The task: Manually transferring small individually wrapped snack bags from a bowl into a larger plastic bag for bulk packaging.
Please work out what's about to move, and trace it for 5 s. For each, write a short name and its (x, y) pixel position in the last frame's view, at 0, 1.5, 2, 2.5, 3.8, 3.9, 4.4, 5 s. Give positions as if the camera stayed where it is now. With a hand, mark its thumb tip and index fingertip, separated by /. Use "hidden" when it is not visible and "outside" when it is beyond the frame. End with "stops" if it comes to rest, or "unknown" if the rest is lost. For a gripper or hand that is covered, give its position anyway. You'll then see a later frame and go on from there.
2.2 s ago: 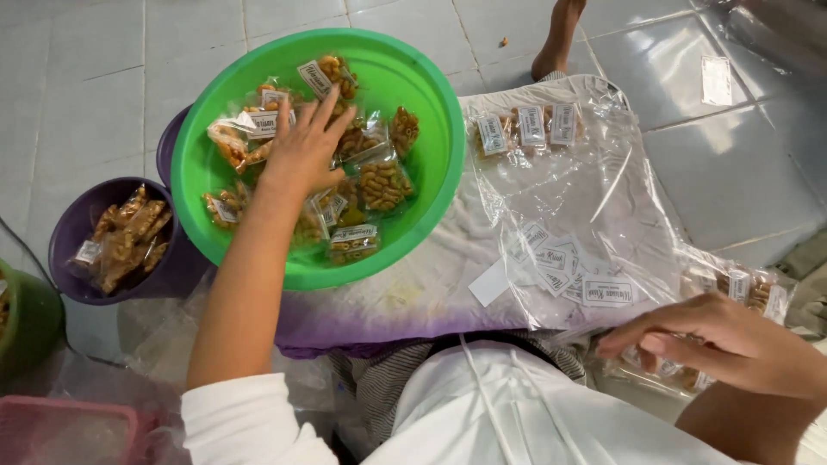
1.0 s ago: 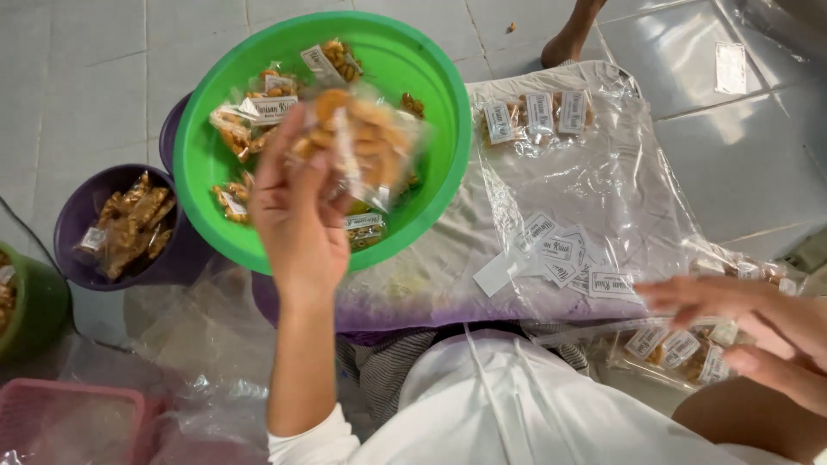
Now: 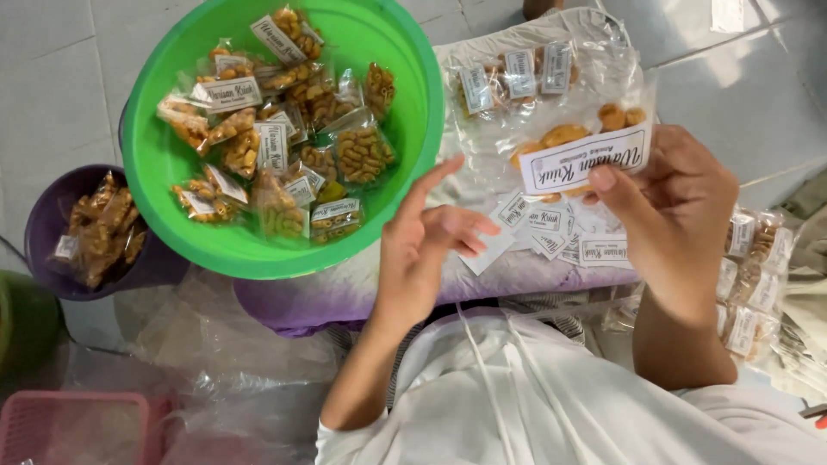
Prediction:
small labeled bag of orange snacks: (581, 145) (647, 249) (588, 248) (554, 194) (595, 60) (600, 58) (589, 63) (591, 59)
large clear plastic bag: (556, 129) (589, 158) (582, 151) (577, 149) (570, 160) (569, 164) (562, 165) (561, 162)
left hand: (454, 220)/(456, 161) (579, 258)/(589, 238) (544, 257)/(563, 227) (548, 277)/(564, 234) (553, 282)/(562, 247) stops
right hand: (597, 178)/(615, 135) (673, 239)/(645, 240) (615, 269)/(600, 229) (579, 203)/(574, 178) (603, 80)/(598, 70) (605, 85)/(595, 81) (596, 111)/(581, 101) (573, 138)/(566, 112)

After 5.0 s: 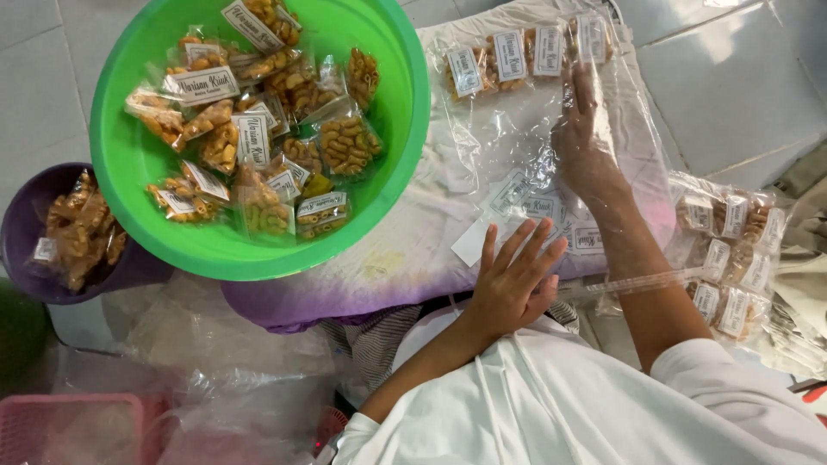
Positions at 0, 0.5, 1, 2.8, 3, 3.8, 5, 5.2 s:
small labeled bag of yellow snacks: (346, 141) (346, 141) (346, 141) hidden (394, 158) (503, 213) (616, 305) (563, 208)
large clear plastic bag: (558, 152) (554, 151) (548, 152) (542, 161) (542, 161) (542, 161) (564, 172) (574, 170)
left hand: (551, 278)/(561, 240) (545, 283)/(561, 245) (543, 284)/(560, 246) (430, 334)/(373, 305) (448, 235)/(335, 188) (492, 244)/(492, 239) (553, 261)/(550, 247) (561, 277)/(557, 263)
right hand: (570, 123)/(563, 97) (539, 130)/(531, 134) (524, 129)/(510, 82) unknown

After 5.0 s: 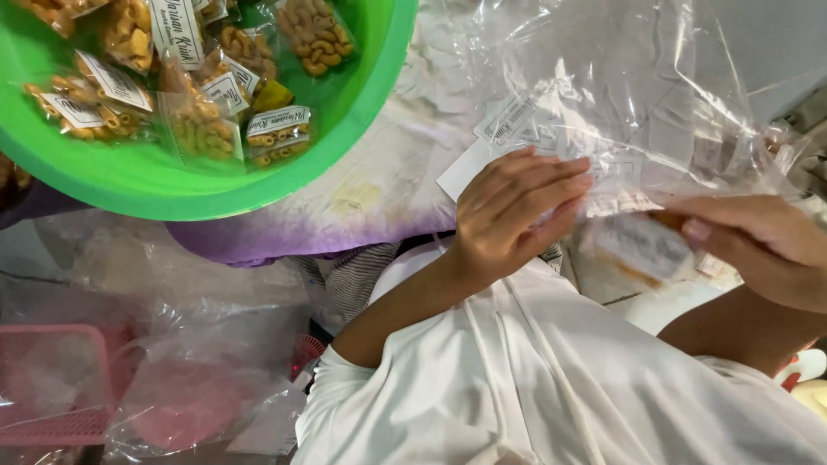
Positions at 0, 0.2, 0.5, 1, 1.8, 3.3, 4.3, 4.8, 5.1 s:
small labeled bag of yellow snacks: (636, 248) (595, 132) (522, 59) (478, 22) (485, 16) (496, 25) stops
small labeled bag of curly snacks: (202, 120) (202, 120) (202, 120) (202, 120) (202, 120) (202, 120) (202, 120) (192, 113) (247, 172)
large clear plastic bag: (607, 84) (615, 82) (588, 87) (580, 85) (583, 90) (580, 96) (604, 74) stops
left hand: (581, 201)/(586, 185) (585, 218)/(588, 204) (552, 240)/(560, 227) (538, 231)/(547, 226) (529, 231)/(550, 203) (525, 231)/(546, 203) (215, 110)/(192, 117) (230, 114)/(194, 117) (237, 209)/(219, 178)
right hand: (683, 227)/(640, 197) (628, 172)/(627, 112) (547, 74)/(561, 28) (509, 42)/(521, 21) (484, 39)/outside (540, 24)/outside unknown

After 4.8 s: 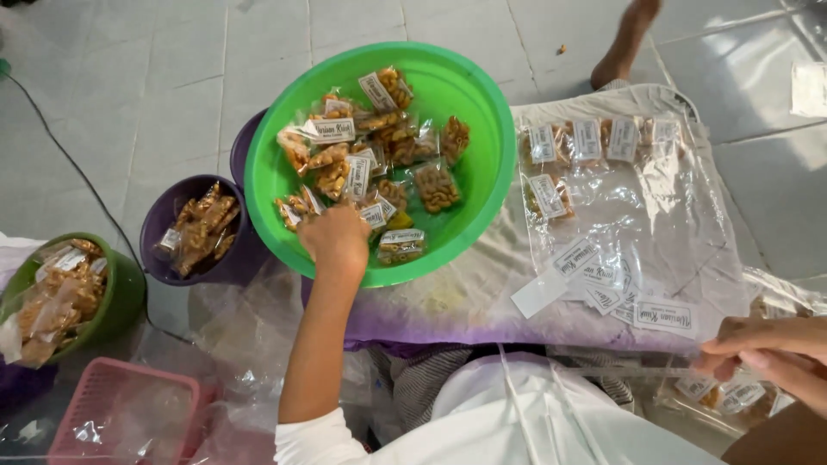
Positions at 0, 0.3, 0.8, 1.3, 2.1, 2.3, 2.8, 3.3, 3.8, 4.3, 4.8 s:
small labeled bag of curly snacks: (346, 222) (407, 236) (639, 252) (660, 427) (628, 299) (613, 259) (601, 213) (602, 202) (590, 194) stops
left hand: (364, 227)/(342, 226) (384, 262)/(379, 245) (589, 371)/(577, 287) (595, 322)/(602, 304) (588, 340)/(600, 323) (587, 343)/(601, 327) (577, 348)/(597, 335) (576, 350)/(600, 338) (573, 350)/(597, 339) (579, 354)/(600, 337) (483, 265)/(496, 242)
right hand: (745, 354)/(703, 341) (678, 349)/(634, 298) (665, 260)/(650, 217) (676, 440)/(621, 418) (641, 299)/(634, 266) (627, 266)/(627, 256) (617, 227)/(614, 212) (615, 209)/(611, 197) (605, 199)/(615, 198) (620, 258)/(620, 228) (769, 403)/(725, 398)

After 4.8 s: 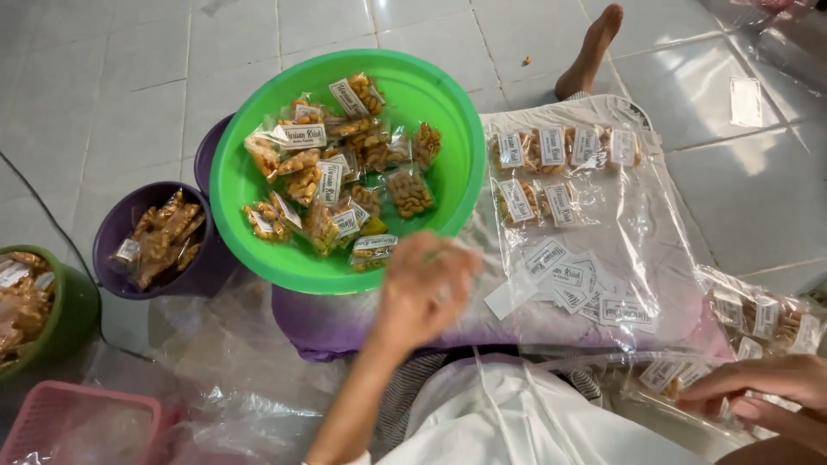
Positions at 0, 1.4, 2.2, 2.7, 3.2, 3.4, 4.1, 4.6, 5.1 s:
small labeled bag of golden snacks: hidden (360, 223) (566, 300) (555, 296) (617, 235) (617, 229) (608, 361) (590, 291) (606, 274)
left hand: (464, 277)/(477, 254) (369, 222)/(361, 226) (566, 326)/(578, 323) (542, 324)/(537, 296) (583, 394)/(573, 304) (578, 354)/(593, 324) (570, 322)/(578, 294) (577, 333)/(591, 315) (569, 336)/(583, 317)
right hand: (726, 402)/(688, 399) (695, 356)/(658, 342) (583, 319)/(559, 293) (572, 315)/(564, 269) (635, 254)/(619, 242) (630, 261)/(620, 218) (617, 361)/(591, 330) (599, 281)/(595, 276) (621, 263)/(620, 263)

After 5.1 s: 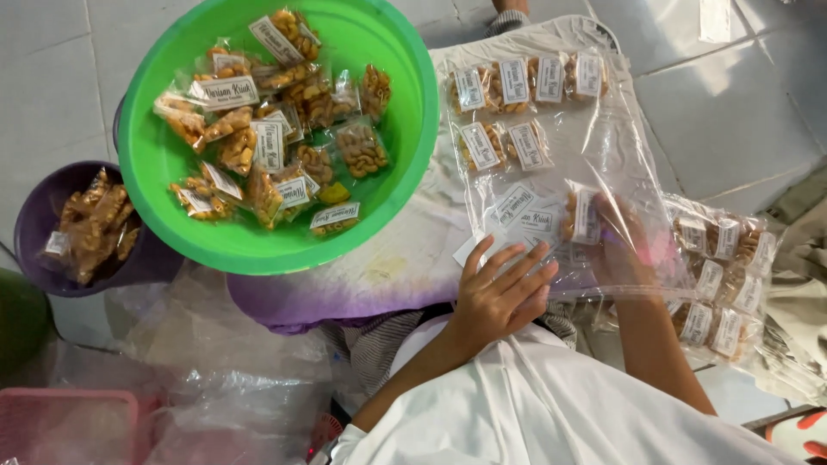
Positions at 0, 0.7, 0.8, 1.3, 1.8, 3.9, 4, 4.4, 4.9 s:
small labeled bag of golden snacks: (583, 213) (561, 152) (563, 151) (552, 141) (551, 142) (550, 133) stops
small labeled bag of macaroni snacks: (359, 149) (359, 149) (359, 149) (359, 149) (359, 149) (359, 149) (358, 145) (348, 121) (522, 219)
large clear plastic bag: (562, 174) (552, 181) (553, 181) (548, 184) (545, 186) (545, 179) stops
left hand: (547, 286)/(561, 265) (538, 295)/(551, 273) (535, 296)/(546, 273) (533, 298)/(543, 274) (533, 298)/(543, 275) (328, 155)/(324, 138) unknown
right hand: (598, 200)/(596, 199) (574, 147)/(588, 138) (581, 149)/(591, 135) (560, 151)/(564, 139) (541, 168)/(554, 137) (683, 302)/(632, 292) (679, 299)/(626, 284) (659, 293)/(614, 277) (535, 240)/(523, 209)

